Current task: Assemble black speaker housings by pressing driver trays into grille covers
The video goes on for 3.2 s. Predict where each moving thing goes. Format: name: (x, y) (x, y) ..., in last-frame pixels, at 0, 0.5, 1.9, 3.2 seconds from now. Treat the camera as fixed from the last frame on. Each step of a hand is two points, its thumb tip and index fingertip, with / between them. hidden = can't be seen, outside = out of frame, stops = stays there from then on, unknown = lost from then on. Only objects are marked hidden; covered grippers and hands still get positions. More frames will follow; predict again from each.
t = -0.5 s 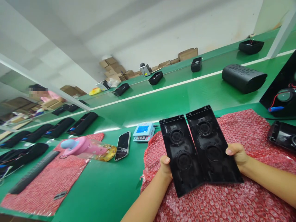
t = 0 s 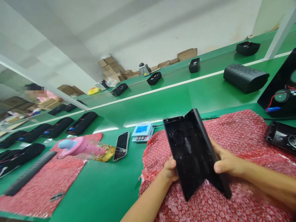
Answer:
black speaker grille cover: (184, 157) (171, 148) hidden hidden
black speaker grille cover: (209, 151) (193, 163) (266, 125) (266, 125)
black speaker grille cover: (282, 137) (282, 137) outside (199, 157)
left hand: (177, 163)/(192, 153) (196, 184)/(203, 156) (203, 170)/(199, 152) (183, 148)/(191, 148)
right hand: (214, 170)/(198, 135) (209, 208)/(197, 144) outside (211, 178)/(199, 157)

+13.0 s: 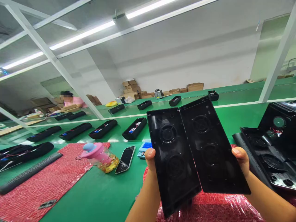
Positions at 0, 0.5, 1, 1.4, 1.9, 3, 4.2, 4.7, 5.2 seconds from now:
black speaker grille cover: (173, 159) (174, 155) (173, 156) (174, 135) hidden hidden hidden hidden hidden
black speaker grille cover: (212, 147) (209, 145) (211, 143) hidden (213, 157) (242, 170) stops
black speaker grille cover: (184, 205) (184, 205) (184, 205) (184, 205) (184, 205) (169, 165) (153, 167) (157, 165) (172, 155)
black speaker grille cover: hidden hidden hidden hidden (191, 177) (182, 156) (201, 140) (202, 140) (194, 146)
left hand: (152, 145)/(173, 134) (155, 147)/(175, 129) (154, 153)/(178, 133) (195, 161)/(194, 139) (170, 129)/(166, 124) (183, 145)/(174, 129) (139, 161)/(173, 137) (143, 154)/(170, 138) unknown
right hand: (227, 151)/(210, 153) (228, 155)/(233, 163) unknown

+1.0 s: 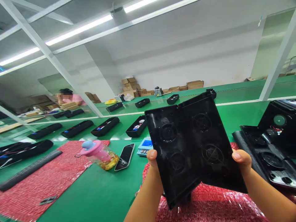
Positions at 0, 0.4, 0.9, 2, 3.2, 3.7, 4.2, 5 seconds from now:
black speaker grille cover: (172, 154) (173, 133) hidden hidden hidden hidden hidden hidden
black speaker grille cover: (213, 143) hidden (213, 156) (243, 169) stops
black speaker grille cover: (184, 200) (184, 200) (184, 200) (168, 163) (149, 169) (154, 166) (170, 155) (188, 142)
black speaker grille cover: hidden hidden (191, 175) (181, 154) (200, 138) (202, 138) (194, 143) (203, 133)
left hand: (153, 151)/(177, 131) (194, 160)/(194, 138) (170, 127)/(165, 122) (183, 143)/(174, 127) (138, 159)/(172, 135) (142, 153)/(170, 136) unknown

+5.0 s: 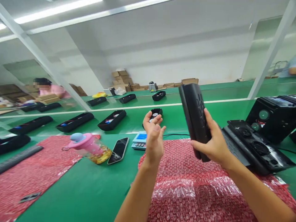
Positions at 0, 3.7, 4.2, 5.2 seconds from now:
black speaker grille cover: (199, 122) (233, 141) stops
black tray with two speaker drivers: (155, 116) (178, 178) (180, 179) (182, 180)
left hand: (160, 125)/(153, 113) (194, 199)/(180, 191) (170, 192)/(148, 176) (166, 197)/(149, 180)
right hand: (194, 139)/(203, 110) (211, 200)/(206, 200) (202, 194)/(196, 179) (201, 198)/(204, 199)

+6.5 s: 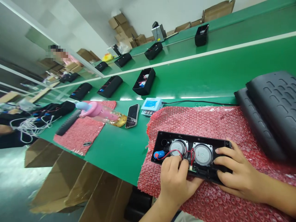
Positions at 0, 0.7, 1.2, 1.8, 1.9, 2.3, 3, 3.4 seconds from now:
black tray with two speaker drivers: (192, 155) (192, 155) (191, 155) (191, 155) (190, 155) (191, 152) (193, 155) (202, 171)
left hand: (202, 171)/(189, 166) (210, 174)/(189, 173) (206, 172)/(189, 164) (206, 171)/(188, 173) (207, 173)/(187, 174) (211, 177)/(185, 171) (179, 166)/(174, 163) (188, 178)/(161, 153)
right hand: (217, 178)/(220, 179) (216, 179)/(220, 177) (216, 179)/(220, 175) (216, 178)/(220, 175) (217, 178)/(219, 176) (216, 175)/(218, 172) (219, 178)/(227, 180) (231, 205)/(243, 219)

